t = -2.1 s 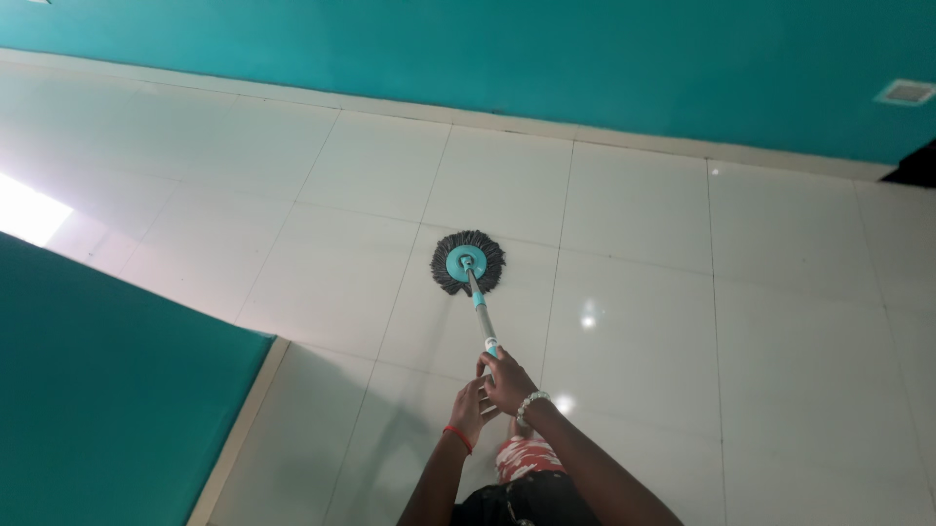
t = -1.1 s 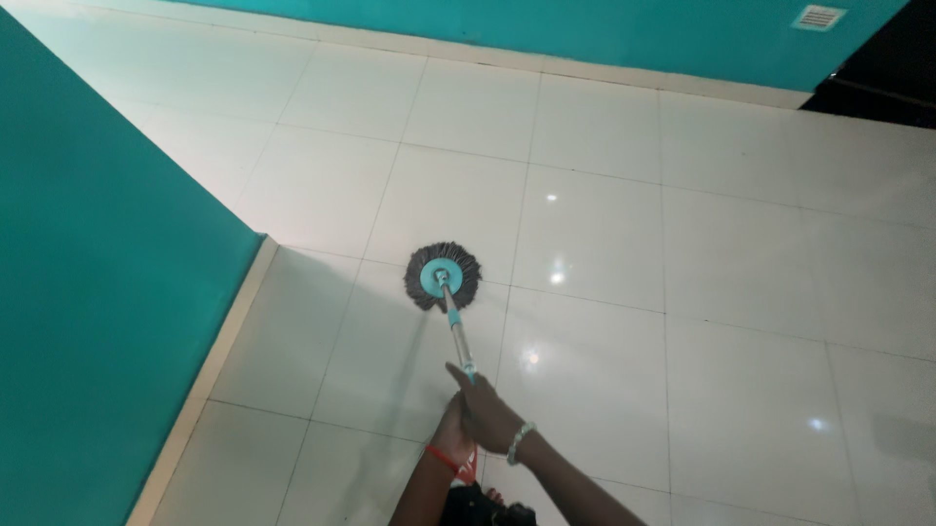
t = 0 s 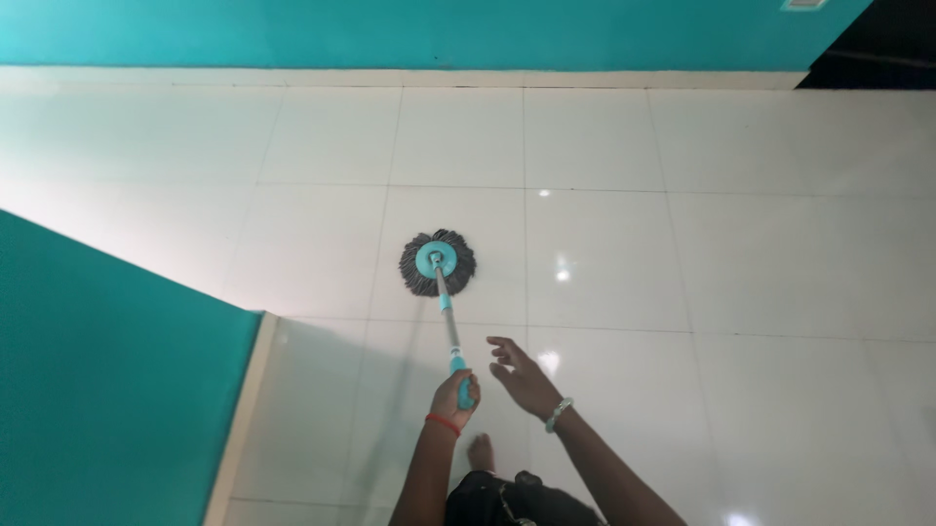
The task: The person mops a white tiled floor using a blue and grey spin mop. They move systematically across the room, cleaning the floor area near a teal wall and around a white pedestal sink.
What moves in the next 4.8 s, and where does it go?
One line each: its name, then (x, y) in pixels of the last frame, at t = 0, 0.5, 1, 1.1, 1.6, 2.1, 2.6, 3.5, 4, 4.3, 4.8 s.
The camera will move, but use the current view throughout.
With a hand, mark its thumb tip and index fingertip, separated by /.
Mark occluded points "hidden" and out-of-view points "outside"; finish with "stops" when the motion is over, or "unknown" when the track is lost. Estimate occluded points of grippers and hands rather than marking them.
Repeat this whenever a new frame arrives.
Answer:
blue and grey spin mop: (440, 278) (442, 221) (441, 165) (443, 158) (451, 137) (440, 129) (414, 163) (396, 246) (374, 292) (369, 312) (363, 328)
left hand: (469, 371)/(466, 374) (471, 300)/(470, 302) (478, 232)/(477, 237) (479, 226)/(477, 230) (483, 212)/(481, 217) (453, 204)/(453, 211) (427, 251)/(428, 257) (411, 347)/(415, 352) (383, 394)/(388, 398) (375, 424)/(381, 426) (381, 433)/(383, 433)
right hand: (493, 366)/(491, 341) (510, 303)/(507, 285) (538, 213)/(532, 204) (547, 205)/(541, 200) (579, 202)/(570, 202) (569, 216)/(560, 216) (525, 235)/(515, 231) (469, 322)/(463, 315) (443, 369)/(437, 354) (435, 401)/(430, 387) (431, 417)/(424, 407)

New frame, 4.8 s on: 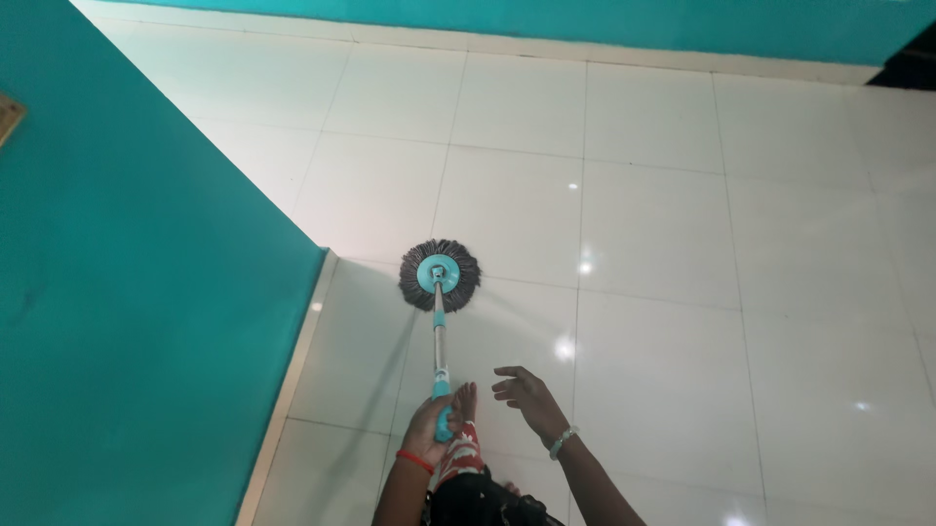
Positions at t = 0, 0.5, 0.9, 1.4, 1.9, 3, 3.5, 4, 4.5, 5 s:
blue and grey spin mop: (439, 291) (436, 247) (444, 198) (477, 172) (509, 160) (477, 142) (439, 165) (419, 195) (421, 248) (453, 313)
left hand: (451, 395)/(451, 396) (450, 332)/(448, 335) (450, 283)/(448, 285) (493, 249)/(491, 253) (531, 234)/(528, 237) (502, 217)/(500, 219) (476, 246)/(473, 247) (461, 290)/(460, 292) (462, 345)/(463, 341) (472, 423)/(508, 426)
right hand: (508, 383)/(497, 374) (496, 335)/(485, 333) (505, 293)/(492, 294) (563, 241)/(550, 242) (631, 250)/(614, 254) (612, 231)/(597, 236) (542, 225)/(529, 229) (491, 277)/(479, 279) (471, 347)/(465, 338) (493, 467)/(480, 460)

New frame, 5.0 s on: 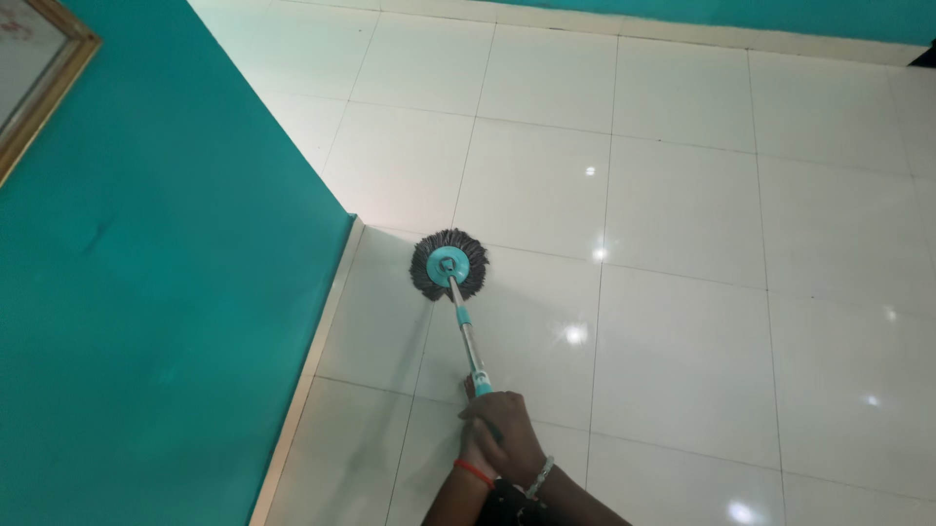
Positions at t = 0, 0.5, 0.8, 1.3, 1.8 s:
blue and grey spin mop: (453, 282) (434, 260) (423, 241) (417, 183) (445, 146)
left hand: (466, 390)/(501, 396) (471, 349)/(483, 346) (455, 310)/(456, 311) (445, 248)/(444, 252) (467, 218)/(467, 220)
right hand: (481, 424)/(470, 417) (477, 356)/(467, 351) (467, 325)/(458, 319) (475, 249)/(462, 249) (551, 192)/(534, 203)

